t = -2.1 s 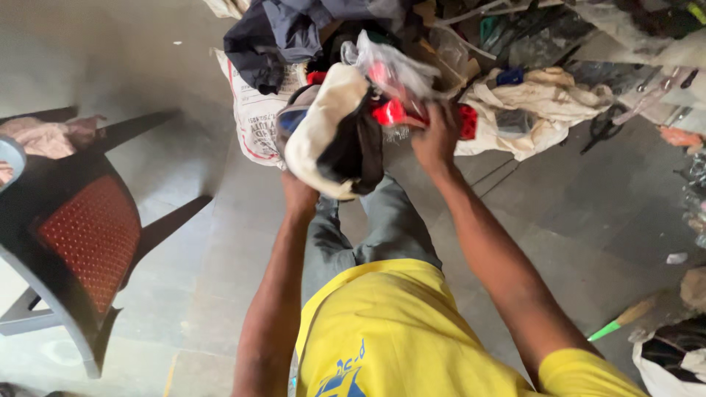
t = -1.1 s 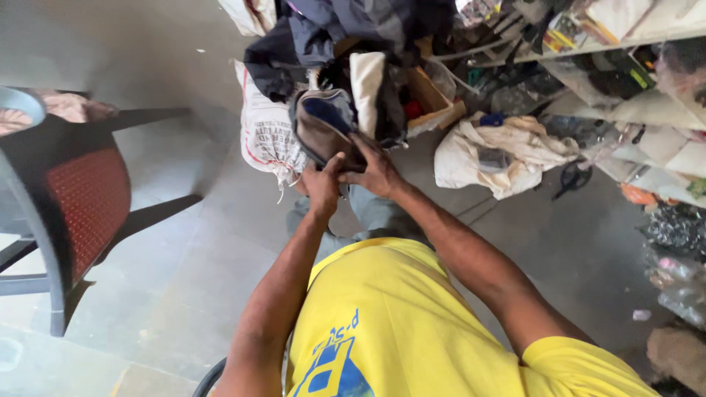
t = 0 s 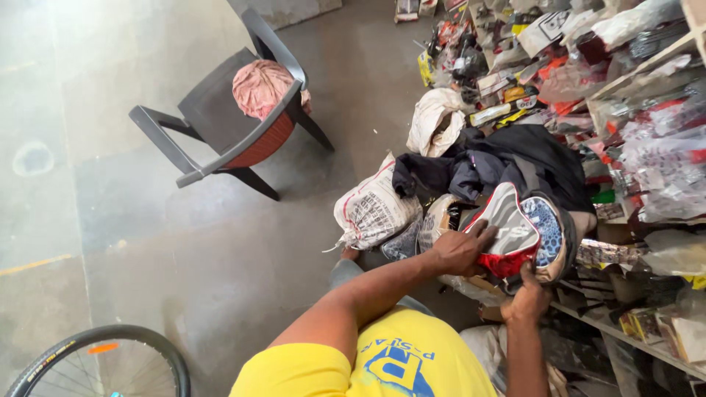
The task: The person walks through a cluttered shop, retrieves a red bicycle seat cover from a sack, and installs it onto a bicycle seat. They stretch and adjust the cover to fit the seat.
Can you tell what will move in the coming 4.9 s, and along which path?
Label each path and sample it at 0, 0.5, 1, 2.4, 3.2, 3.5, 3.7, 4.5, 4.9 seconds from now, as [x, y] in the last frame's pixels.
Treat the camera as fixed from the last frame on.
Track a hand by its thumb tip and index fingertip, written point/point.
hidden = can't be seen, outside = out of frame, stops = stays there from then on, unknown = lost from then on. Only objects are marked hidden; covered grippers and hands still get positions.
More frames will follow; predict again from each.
grey and red KITS seat cover: [503, 229] [505, 233] [455, 259] [474, 248] [471, 262] [468, 263] [457, 258] [390, 263] [375, 257]
blue and grey KITS seat cover: [548, 235] [553, 224] [517, 239] [543, 256] stops
left hand: [485, 278]/[498, 224] [499, 259]/[502, 231] [465, 266]/[465, 264] [440, 271]/[468, 257] [433, 238]/[438, 243] [432, 233]/[436, 240] [429, 240]/[415, 225] [369, 262]/[372, 252] [357, 259]/[357, 247]
right hand: [525, 257]/[530, 251] [524, 257]/[531, 248] [500, 278]/[530, 266] [507, 244]/[491, 235] [532, 261]/[517, 244] [529, 260]/[517, 245] [488, 253]/[478, 245] [466, 279]/[473, 282] [465, 266]/[472, 266]

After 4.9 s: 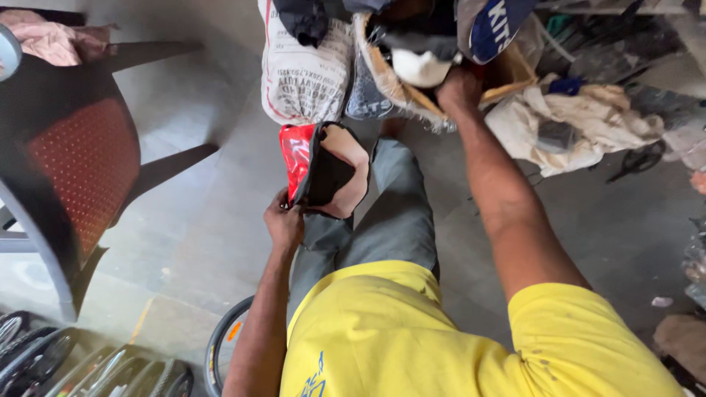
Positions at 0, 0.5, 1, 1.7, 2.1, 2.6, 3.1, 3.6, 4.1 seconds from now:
brown and red KITS seat cover: hidden [434, 79] [414, 74] [505, 48] [587, 63] [597, 70] [411, 75] [310, 266] [305, 319]
grey and red KITS seat cover: [322, 169] [315, 168] [301, 186] [320, 152] [398, 86] [434, 122] stops
small red screwdriver: hidden hidden hidden hidden hidden hidden [305, 250] [282, 337] hidden
left hand: [306, 189]/[296, 173] [293, 186]/[289, 171] [274, 207]/[269, 188] [303, 170]/[301, 156] [380, 111]/[376, 105] [411, 127]/[398, 117] [280, 184]/[302, 164] [268, 299]/[293, 274] [258, 325]/[282, 312]
right hand: [433, 75]/[443, 65] [456, 76]/[458, 72] [420, 78]/[406, 57] [569, 51]/[588, 11] [646, 97]/[674, 62] [674, 91]/[687, 64] [515, 32]/[508, 34] [369, 260]/[354, 251] [318, 310]/[305, 293]

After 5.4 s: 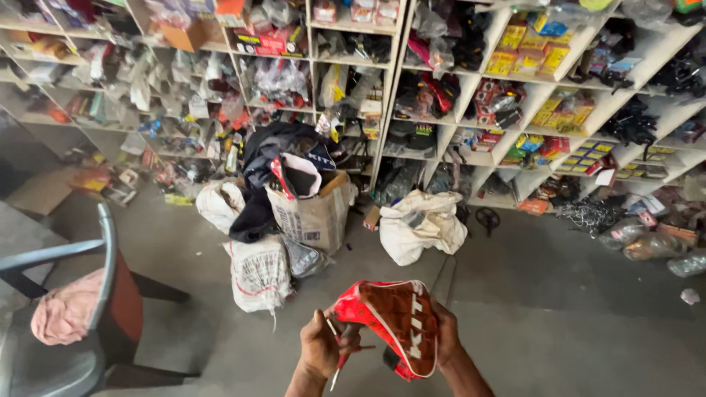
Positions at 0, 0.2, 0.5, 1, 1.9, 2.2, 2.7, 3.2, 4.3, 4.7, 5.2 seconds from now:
brown and red KITS seat cover: [392, 323] [370, 327] [360, 342] [348, 361] [361, 360] [378, 361] [408, 352] outside [388, 386] outside outside
small red screwdriver: [339, 368] [295, 382] outside [270, 393] outside outside outside [440, 394] outside outside outside
left hand: [315, 311]/[347, 309] [298, 316]/[326, 319] [301, 335]/[320, 352] [288, 333]/[300, 324] [307, 349]/[318, 352] [302, 339]/[327, 351] [349, 328]/[379, 338] [460, 343]/[467, 333] [343, 367]/[349, 371] outside outside
right hand: [431, 298]/[405, 294] [420, 298]/[393, 291] [418, 292]/[381, 299] [407, 300]/[395, 303] [416, 312]/[408, 320] [439, 326]/[424, 330] [460, 336]/[443, 328] [592, 383]/[534, 373] [386, 313]/[381, 311] outside outside

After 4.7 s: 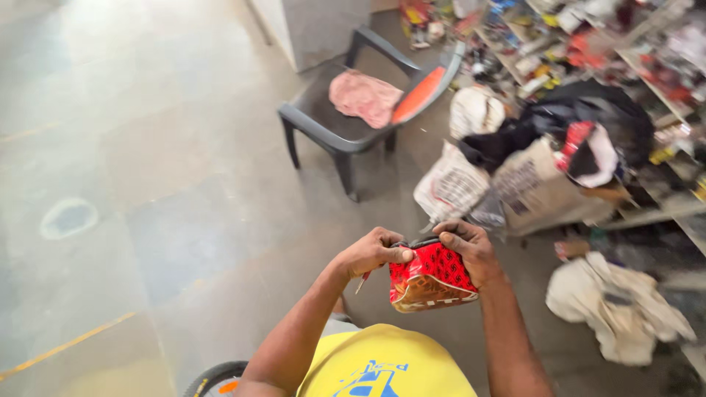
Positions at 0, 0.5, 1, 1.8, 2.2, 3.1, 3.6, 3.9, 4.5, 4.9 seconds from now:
brown and red KITS seat cover: [431, 276] [297, 193] [217, 100] outside outside outside outside outside outside outside
small red screwdriver: [363, 280] [252, 224] hidden hidden hidden hidden hidden hidden hidden hidden
left hand: [410, 256]/[406, 263] [280, 187]/[282, 185] [195, 98]/[197, 97] outside outside outside outside outside outside outside
right hand: [444, 237]/[437, 233] [289, 178]/[294, 184] [196, 82]/[204, 92] outside outside outside outside outside outside outside

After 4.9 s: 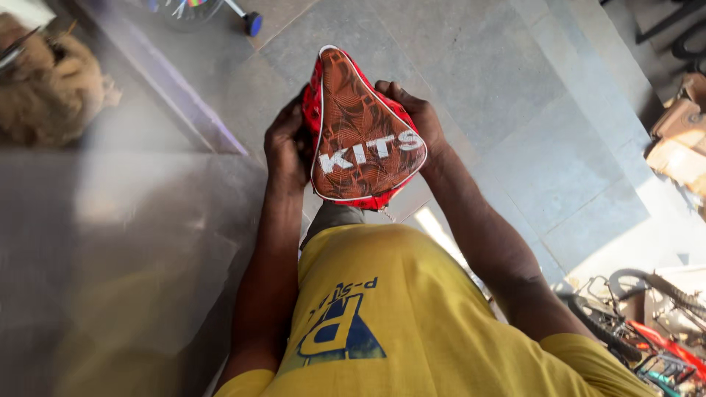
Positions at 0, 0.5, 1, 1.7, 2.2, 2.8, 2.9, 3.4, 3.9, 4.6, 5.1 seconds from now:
brown and red KITS seat cover: [362, 132] outside outside outside outside outside outside outside outside outside outside
left hand: [294, 107]/[310, 90] outside outside outside outside outside outside outside outside outside outside
right hand: [392, 87]/[373, 96] outside outside outside outside outside outside outside outside outside outside

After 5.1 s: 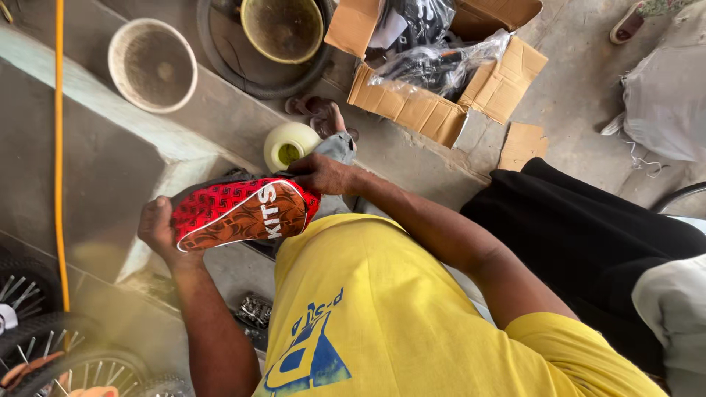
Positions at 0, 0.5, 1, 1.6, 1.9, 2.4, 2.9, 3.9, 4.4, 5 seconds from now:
brown and red KITS seat cover: [245, 212] [270, 107] [260, 34] outside outside outside outside outside outside outside
left hand: [160, 202]/[169, 203] [201, 86]/[206, 90] [202, 3]/[208, 9] outside outside outside outside outside outside outside
right hand: [292, 182]/[290, 181] [314, 76]/[313, 71] [306, 8]/[308, 16] outside outside outside outside outside outside outside

